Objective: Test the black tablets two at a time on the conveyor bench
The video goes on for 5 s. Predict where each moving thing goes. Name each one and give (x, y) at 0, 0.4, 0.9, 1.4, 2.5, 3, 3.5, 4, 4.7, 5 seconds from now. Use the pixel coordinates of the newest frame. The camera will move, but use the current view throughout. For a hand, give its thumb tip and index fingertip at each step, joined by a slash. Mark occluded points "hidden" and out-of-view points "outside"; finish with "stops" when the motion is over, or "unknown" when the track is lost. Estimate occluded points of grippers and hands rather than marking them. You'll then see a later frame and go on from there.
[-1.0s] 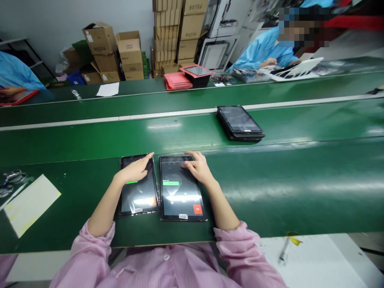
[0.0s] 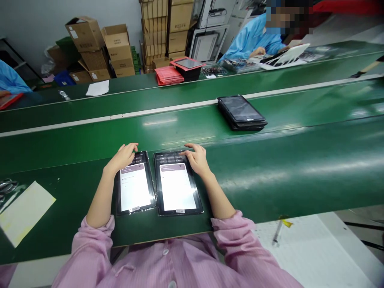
black tablet: (135, 184) (135, 184) (134, 189) stops
left hand: (133, 153)/(139, 152) (147, 149)/(148, 155) (144, 147)/(145, 157) (149, 153)/(153, 155) (139, 159)/(141, 148) (136, 175)/(141, 156) (134, 183)/(141, 153) (137, 186)/(144, 155) (138, 183)/(147, 169) (137, 183)/(146, 167)
right hand: (187, 151)/(180, 155) (189, 150)/(181, 152) (186, 149)/(185, 156) (191, 145)/(183, 151) (182, 152)/(175, 156) (181, 180)/(176, 146) (180, 165)/(186, 145) (187, 166)/(188, 161) (187, 167)/(187, 164) (187, 167)/(185, 160)

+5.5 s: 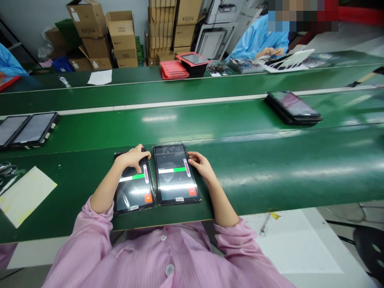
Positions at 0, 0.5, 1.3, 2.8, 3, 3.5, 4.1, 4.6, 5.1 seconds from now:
black tablet: (134, 182) (134, 182) (132, 182) (131, 190) (132, 190) (132, 193) (133, 194) (134, 201) (134, 174)
black tablet: (176, 174) (176, 174) (176, 175) (176, 182) (176, 182) (176, 185) (176, 183) (179, 188) (177, 179)
left hand: (139, 173)/(148, 160) (140, 172)/(150, 153) (133, 170)/(138, 152) (132, 177)/(138, 158) (133, 177)/(139, 158) (112, 195)/(109, 178) (141, 182)/(144, 168) (155, 174)/(151, 169) (151, 175)/(152, 169)
right hand: (188, 160)/(187, 154) (187, 154)/(187, 145) (176, 144)/(171, 147) (174, 152)/(170, 151) (174, 152)/(170, 151) (181, 182)/(176, 178) (188, 161)/(186, 155) (189, 162)/(187, 157) (190, 162)/(189, 158)

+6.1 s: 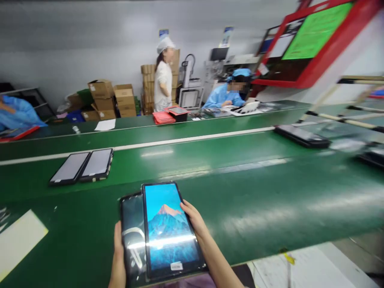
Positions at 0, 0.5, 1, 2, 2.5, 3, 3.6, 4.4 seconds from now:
black tablet: (143, 212) (151, 210) (156, 176) (186, 159) stops
black tablet: (170, 228) (171, 211) (173, 174) (199, 157) stops
black tablet: (70, 168) (70, 168) (70, 168) hidden hidden (107, 161) (123, 181) (118, 226)
black tablet: (97, 164) (97, 164) (97, 164) hidden hidden (126, 159) (145, 168) (161, 221)
right hand: (179, 204)/(176, 201) (200, 234)/(196, 228) (181, 190)/(182, 187) (172, 180)/(174, 176) (174, 179)/(175, 175) (175, 179)/(175, 175) (177, 181)/(177, 177) (168, 227)/(162, 225)

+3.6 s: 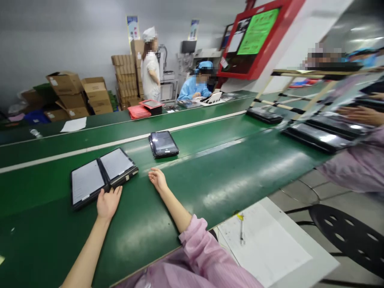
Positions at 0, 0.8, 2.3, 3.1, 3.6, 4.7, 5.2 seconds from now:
black tablet: (88, 183) (91, 229) (95, 226) (96, 226) stops
black tablet: (118, 166) (136, 213) (143, 214) stops
left hand: (105, 187)/(111, 185) (112, 282)/(124, 265) (85, 257)/(65, 241) (79, 255)/(66, 236) (79, 243)/(80, 227) (112, 209)/(112, 187) (102, 197)/(103, 190)
right hand: (152, 172)/(153, 169) (142, 217)/(136, 217) (146, 222)/(142, 211) (143, 222)/(138, 207) (143, 196)/(141, 181) (146, 177)/(140, 185) (148, 174)/(142, 183)

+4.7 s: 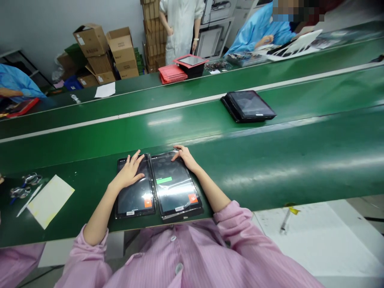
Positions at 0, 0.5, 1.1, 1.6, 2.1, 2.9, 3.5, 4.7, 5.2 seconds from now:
left hand: (146, 174)/(145, 155) (137, 163)/(136, 157) (146, 149)/(149, 157) (145, 151)/(147, 158) (146, 158)/(152, 157) (137, 165)/(141, 147) (132, 156)/(138, 149) (137, 159)/(142, 149) (139, 181)/(147, 156)
right hand: (180, 150)/(171, 156) (182, 147)/(174, 155) (185, 145)/(175, 152) (183, 146)/(179, 151) (189, 144)/(177, 149) (182, 152)/(175, 153) (178, 159)/(179, 142) (178, 167)/(176, 146) (184, 165)/(185, 161)

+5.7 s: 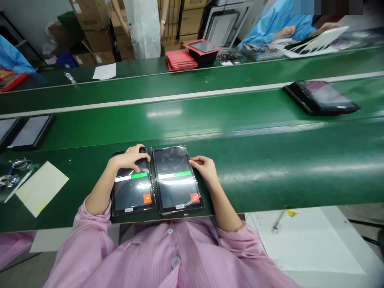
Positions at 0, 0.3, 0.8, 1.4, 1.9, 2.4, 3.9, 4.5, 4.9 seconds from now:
left hand: (138, 170)/(149, 162) (138, 171)/(148, 160) (137, 170)/(147, 159) (137, 170)/(141, 147) (138, 170)/(138, 150) (136, 171)/(132, 150) (136, 171)/(138, 152) (116, 197)/(115, 173) (124, 195)/(121, 165)
right hand: (187, 161)/(189, 161) (187, 161)/(189, 159) (187, 161)/(188, 157) (188, 161)/(187, 153) (188, 160)/(187, 152) (188, 160)/(188, 151) (188, 160)/(188, 150) (168, 219)/(164, 206) (186, 153)/(184, 149)

